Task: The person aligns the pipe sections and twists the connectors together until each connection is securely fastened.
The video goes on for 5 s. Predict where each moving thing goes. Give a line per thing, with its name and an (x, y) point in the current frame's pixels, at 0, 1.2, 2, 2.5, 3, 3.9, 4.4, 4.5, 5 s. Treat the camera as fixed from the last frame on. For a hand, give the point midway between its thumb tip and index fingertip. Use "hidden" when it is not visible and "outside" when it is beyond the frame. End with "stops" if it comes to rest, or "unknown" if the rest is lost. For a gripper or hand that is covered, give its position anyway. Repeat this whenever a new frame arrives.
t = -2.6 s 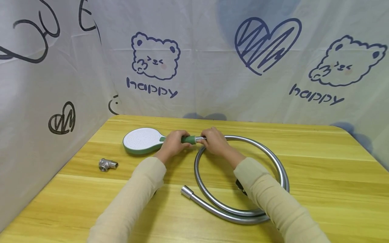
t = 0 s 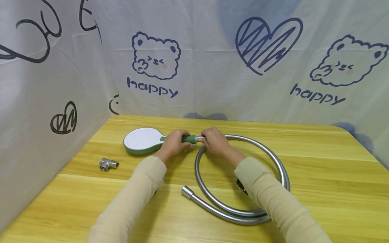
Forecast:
left hand: (190, 139) (190, 139) (192, 139) (191, 139) (191, 138) (190, 138) (190, 139) (191, 141) (191, 148)
right hand: (198, 139) (198, 139) (199, 139) (199, 139) (201, 140) (206, 141) (202, 148) (201, 150) (198, 159)

